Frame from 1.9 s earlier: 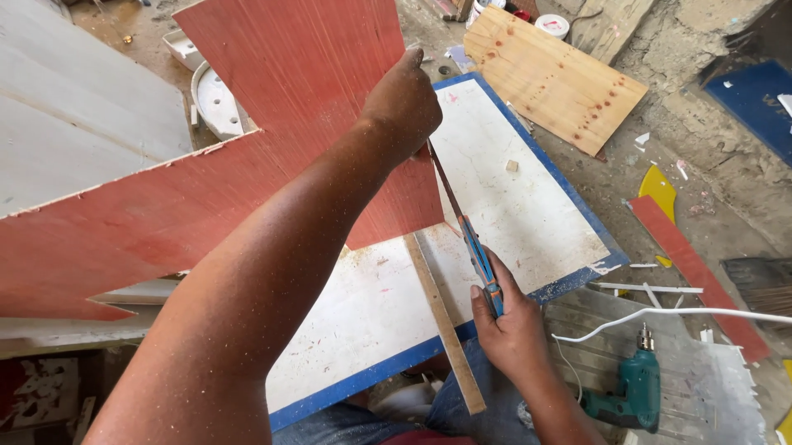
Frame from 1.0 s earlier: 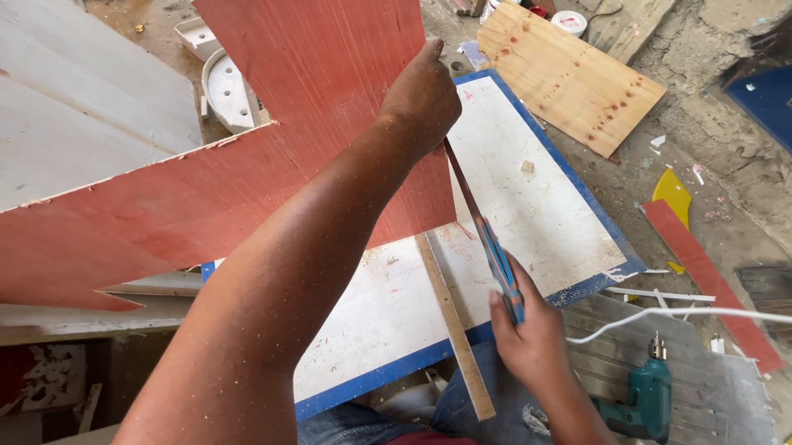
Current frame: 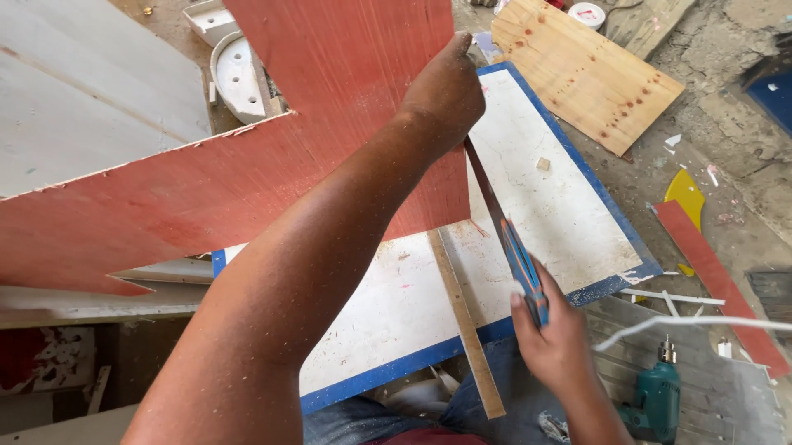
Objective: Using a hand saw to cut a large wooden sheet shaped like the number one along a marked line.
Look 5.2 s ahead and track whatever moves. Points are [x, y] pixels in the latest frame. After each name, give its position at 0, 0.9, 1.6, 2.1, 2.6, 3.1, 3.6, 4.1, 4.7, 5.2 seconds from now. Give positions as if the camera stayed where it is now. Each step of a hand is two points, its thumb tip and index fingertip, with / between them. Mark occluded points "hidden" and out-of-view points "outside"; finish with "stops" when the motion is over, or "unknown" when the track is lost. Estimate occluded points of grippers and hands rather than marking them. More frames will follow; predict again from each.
hand saw with blue handle: [499, 220] [501, 228] [486, 183] [500, 180] [485, 193] [505, 246] [511, 257] [507, 254] [507, 254] [510, 260]
left hand: [449, 119]/[442, 115] [444, 120]/[438, 110] [454, 127]/[451, 120] [465, 108]/[484, 99] [459, 116]/[469, 108] [455, 113]/[465, 106] [452, 115]/[452, 108] [449, 140]/[447, 111] [457, 123]/[456, 109] [453, 126]/[452, 109]
right hand: [516, 298]/[529, 258] [522, 312]/[534, 271] [493, 252]/[511, 214] [502, 247]/[520, 214] [492, 268]/[504, 226] [524, 337]/[540, 294] [540, 363]/[551, 322] [534, 358]/[549, 314] [531, 352]/[545, 309] [536, 369]/[550, 323]

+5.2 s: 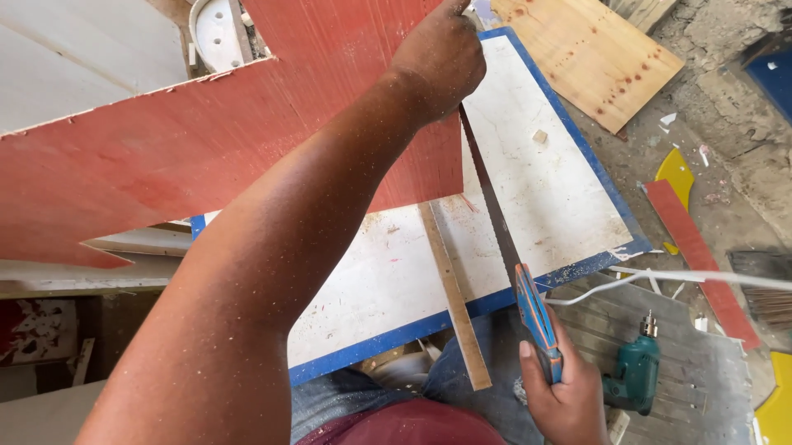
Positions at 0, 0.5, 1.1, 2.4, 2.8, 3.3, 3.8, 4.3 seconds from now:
hand saw with blue handle: [502, 232] [505, 232] [503, 232] [481, 175] [504, 221] [502, 221] [497, 225] [508, 218]
left hand: [449, 88]/[449, 68] [451, 88]/[453, 69] [440, 84]/[458, 52] [445, 82]/[451, 80] [439, 74]/[446, 74] [435, 75]/[449, 64] [445, 84]/[458, 81] [435, 75]/[442, 76]
right hand: [524, 341]/[540, 297] [526, 338]/[540, 297] [527, 336]/[543, 294] [493, 247]/[507, 208] [520, 314]/[546, 275] [519, 319]/[533, 279] [521, 328]/[535, 283] [525, 319]/[539, 274]

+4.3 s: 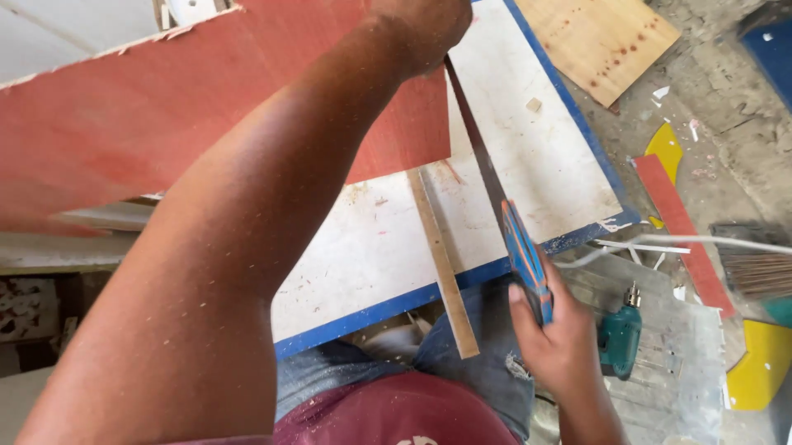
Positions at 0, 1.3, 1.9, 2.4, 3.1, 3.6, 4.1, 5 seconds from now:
red plywood number one: [217, 80] [225, 128] [287, 154] [296, 191] [268, 187] [261, 187] [261, 193] [300, 189]
hand saw with blue handle: [495, 188] [501, 185] [491, 171] stops
left hand: [419, 36]/[427, 37] [483, 84]/[465, 60] [273, 155]/[227, 121] [208, 265]/[154, 271] [362, 156]/[346, 122] [361, 144]/[342, 124] [358, 134]/[325, 132] [281, 132]/[255, 104]
right hand: [511, 290]/[526, 245] [500, 250]/[514, 220] [472, 190]/[490, 150] [450, 214]/[477, 186] [352, 253]/[363, 202] [348, 254]/[358, 196] [350, 247]/[364, 191] [344, 238]/[368, 196]

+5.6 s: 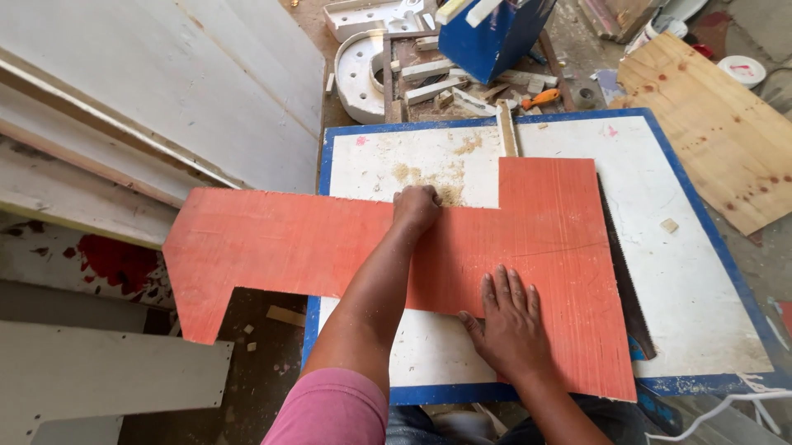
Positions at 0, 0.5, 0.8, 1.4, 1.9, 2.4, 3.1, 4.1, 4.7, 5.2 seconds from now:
red plywood number one: [421, 257] [416, 254] [415, 255] [410, 251] [415, 214] [539, 171] [525, 237] [466, 253] [458, 253] [457, 250]
left hand: [424, 204]/[437, 211] [380, 207]/[377, 202] [328, 244]/[322, 238] [264, 273]/[279, 289] [249, 236]/[256, 235] [373, 155]/[413, 168] [471, 246]/[477, 243] [407, 249]/[411, 252] [333, 317]/[339, 310] [354, 324]/[369, 329]
right hand: [460, 316]/[487, 276] [459, 311]/[484, 280] [521, 295]/[505, 277] [597, 325]/[632, 306] [651, 327]/[661, 318] [685, 395]/[671, 350] [593, 418]/[572, 389] [646, 382]/[622, 365] [629, 388]/[604, 373] [627, 391]/[605, 374]

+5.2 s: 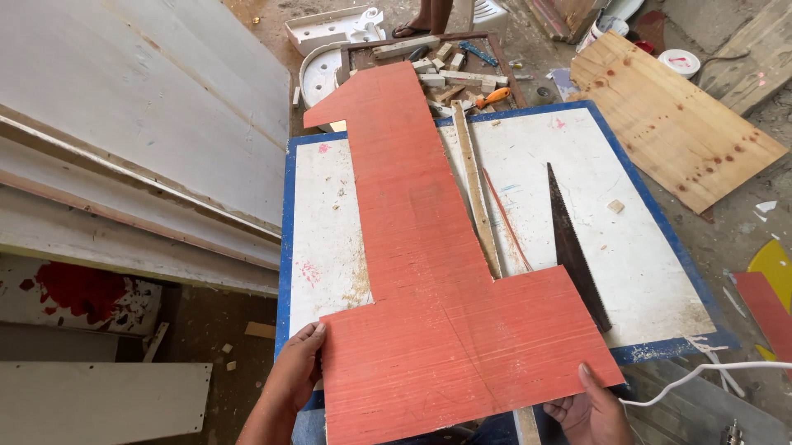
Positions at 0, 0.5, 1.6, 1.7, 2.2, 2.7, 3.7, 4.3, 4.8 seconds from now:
red plywood number one: [421, 245] [401, 247] [390, 243] [389, 242] [400, 221] [400, 231] stops
left hand: [322, 324]/[339, 327] [300, 323]/[314, 321] [285, 309]/[302, 321] [273, 300]/[288, 325] [248, 288]/[303, 284] [257, 283]/[305, 287] [432, 396]/[443, 347] stops
right hand: [587, 363]/[568, 350] [595, 357]/[573, 343] [525, 335]/[519, 323] [524, 332]/[520, 321] [548, 317]/[535, 319] [539, 319]/[529, 317] [518, 287]/[532, 262] [506, 265]/[508, 269] [509, 265]/[511, 260]

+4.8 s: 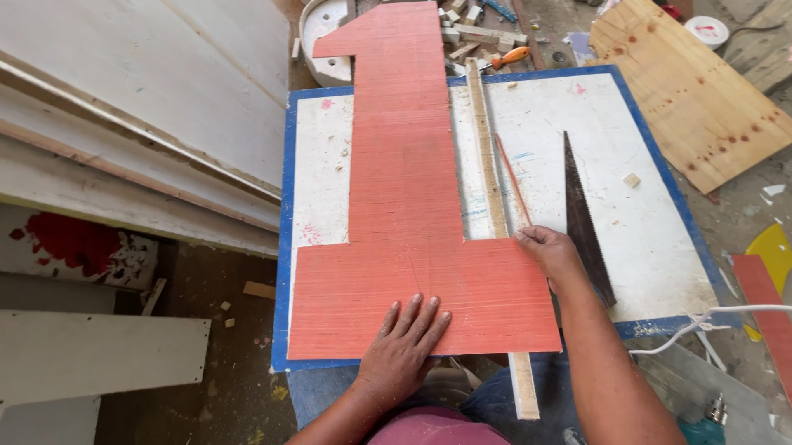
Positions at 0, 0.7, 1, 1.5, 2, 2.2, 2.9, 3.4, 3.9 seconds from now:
red plywood number one: [405, 194] [405, 194] [406, 194] [405, 197] [405, 199] [403, 188] [401, 154] [404, 179] [398, 178]
long narrow wooden strip: [497, 214] [497, 214] [497, 214] [497, 214] [497, 214] [497, 214] [554, 287] [554, 192] [497, 195]
left hand: [432, 359]/[447, 315] [431, 358]/[447, 315] [431, 359]/[447, 315] [439, 365]/[447, 315] [440, 355]/[450, 320] [433, 350]/[448, 314] [393, 298]/[406, 258] [424, 334]/[445, 313] [436, 338]/[442, 310]
right hand: [518, 236]/[519, 231] [514, 235]/[514, 240] [516, 235]/[515, 238] [521, 243]/[514, 242] [539, 233]/[528, 230] [595, 267]/[563, 257] [563, 369]/[562, 327] [557, 369]/[578, 329] [520, 373]/[539, 334]

